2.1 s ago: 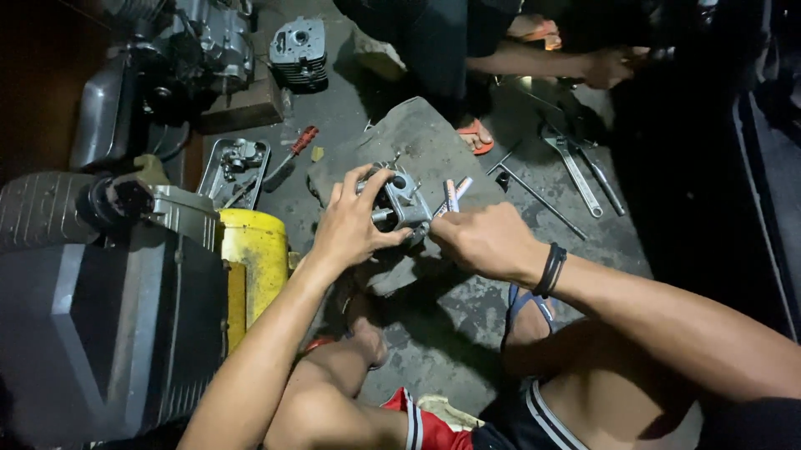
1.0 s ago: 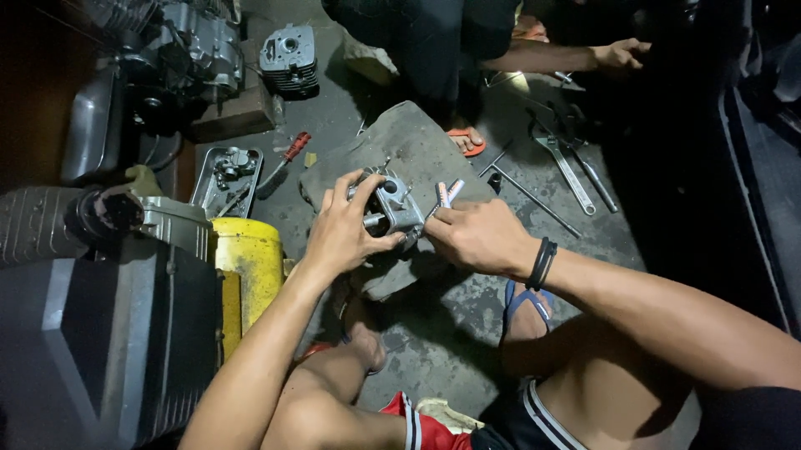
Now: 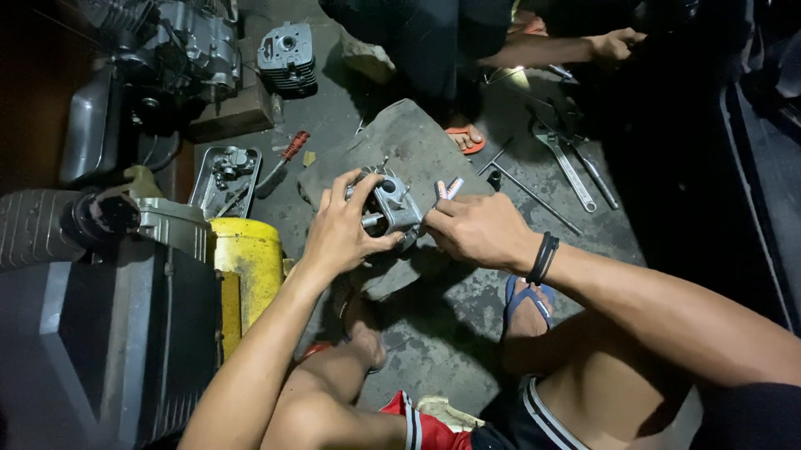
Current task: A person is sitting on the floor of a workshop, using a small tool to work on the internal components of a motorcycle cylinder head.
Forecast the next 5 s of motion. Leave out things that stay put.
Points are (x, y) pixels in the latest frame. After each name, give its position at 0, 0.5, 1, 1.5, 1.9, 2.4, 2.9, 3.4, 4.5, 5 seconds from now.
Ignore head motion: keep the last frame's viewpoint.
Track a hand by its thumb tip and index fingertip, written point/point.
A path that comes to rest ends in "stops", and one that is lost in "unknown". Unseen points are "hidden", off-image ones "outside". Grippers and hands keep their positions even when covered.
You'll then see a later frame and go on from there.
right hand: (435, 224)/(443, 223) (435, 222)/(443, 222) (442, 222)/(448, 212) (436, 234)/(425, 227) (433, 237)/(437, 225) (429, 239)/(431, 228) (436, 234)/(435, 224) (435, 236)/(432, 228) (431, 230)/(438, 226) (430, 228)/(439, 225)

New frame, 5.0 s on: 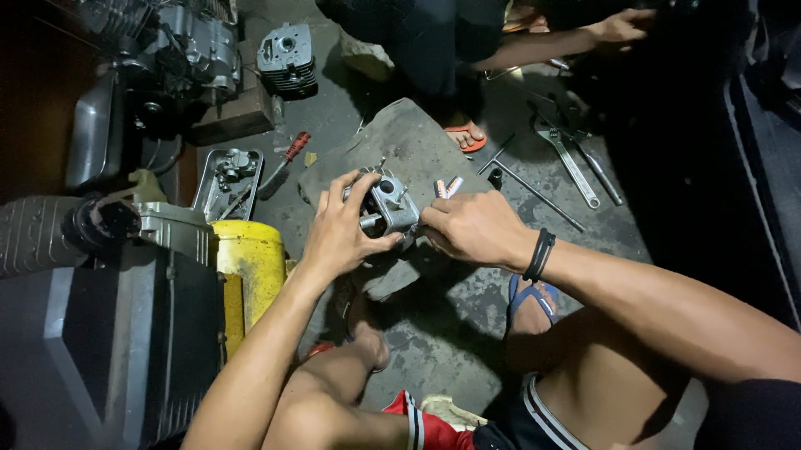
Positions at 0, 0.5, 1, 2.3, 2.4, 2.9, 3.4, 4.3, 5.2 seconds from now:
small metal hand tool: (419, 224) (421, 223) (434, 212) (434, 194) (433, 203) (427, 199) (419, 198) (408, 189) (415, 190)
right hand: (432, 226)/(440, 223) (432, 225)/(439, 222) (439, 218)/(446, 207) (435, 206)/(435, 194) (437, 211)/(438, 205) (432, 210)/(431, 203) (426, 204)/(428, 198) (414, 193)/(422, 188) (417, 195)/(422, 187)

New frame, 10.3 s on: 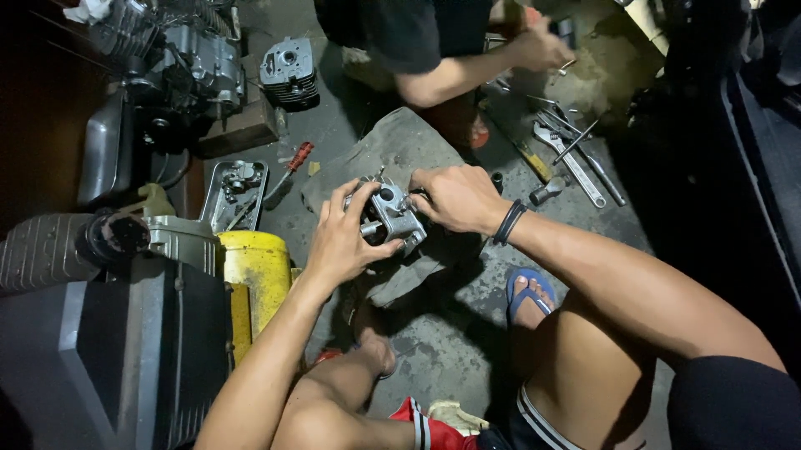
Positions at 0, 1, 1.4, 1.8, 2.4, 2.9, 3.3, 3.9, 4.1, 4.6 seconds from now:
silver motorcycle cylinder head: (388, 216) (387, 214) (385, 217) (384, 214) (371, 211) stops
right hand: (417, 199)/(423, 191) (414, 205)/(417, 200) (415, 210)/(419, 208) (410, 211)/(425, 203) (398, 196)/(402, 192) (404, 212)/(394, 207) (411, 205)/(402, 201) (402, 211)/(398, 208) (393, 199)/(393, 197) (416, 204)/(409, 206)

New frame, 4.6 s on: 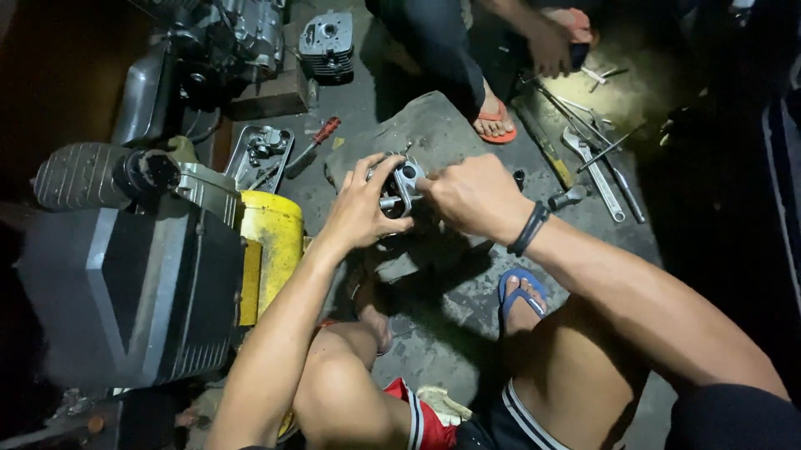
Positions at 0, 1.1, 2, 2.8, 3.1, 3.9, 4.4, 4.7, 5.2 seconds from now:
silver motorcycle cylinder head: (400, 189) (397, 187) (397, 187) (403, 191) (391, 196) (378, 207) (377, 212) (376, 206) (369, 206)
small metal hand tool: hidden hidden hidden (466, 159) (481, 156) (464, 174) (443, 206) (450, 194) (450, 194)
left hand: (412, 226)/(402, 158) (406, 225)/(400, 157) (412, 223)/(397, 149) (411, 225)/(382, 151) (398, 234)/(370, 158) (384, 243)/(349, 170) (370, 254)/(356, 174) (361, 249)/(349, 170) (345, 249)/(319, 180)
right hand: (444, 187)/(436, 189) (429, 190)/(419, 184) (427, 181)/(423, 181) (482, 168)/(479, 157) (495, 168)/(498, 160) (466, 180)/(467, 169) (450, 205)/(442, 189) (459, 196)/(456, 186) (464, 196)/(461, 197)

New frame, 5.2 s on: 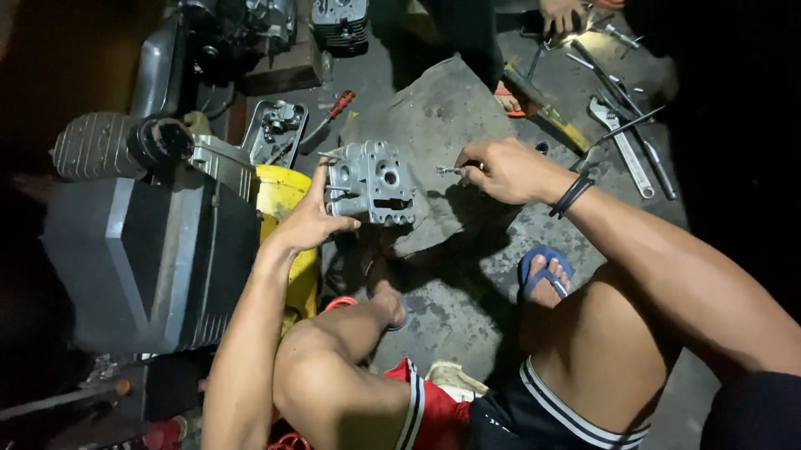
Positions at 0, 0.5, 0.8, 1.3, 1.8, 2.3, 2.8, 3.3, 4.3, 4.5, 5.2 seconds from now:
silver motorcycle cylinder head: (373, 184) (375, 192) (386, 199) (379, 187) (390, 174) (399, 175) (400, 174) (410, 178) (412, 170) (412, 171) (395, 174)
small metal hand tool: (454, 170) (445, 184) (447, 184) (449, 180) (423, 192) (441, 206) (430, 221) (436, 220) (433, 215) (432, 217) (440, 208)
left hand: (350, 226)/(323, 157) (359, 231)/(340, 150) (355, 235)/(360, 158) (361, 228)/(344, 152) (393, 212)/(367, 168) (413, 193)/(374, 172) (385, 182)/(379, 126) (419, 201)/(394, 148) (435, 195)/(390, 149) (436, 194)/(390, 148) (403, 190)/(370, 147)
right hand: (468, 172)/(466, 173) (455, 182)/(456, 179) (477, 184)/(460, 173) (466, 179)/(463, 176) (439, 197)/(430, 196) (455, 211)/(453, 210) (441, 225)/(453, 233) (445, 223)/(459, 234) (435, 220)/(450, 228) (432, 221)/(448, 230) (443, 210)/(457, 222)

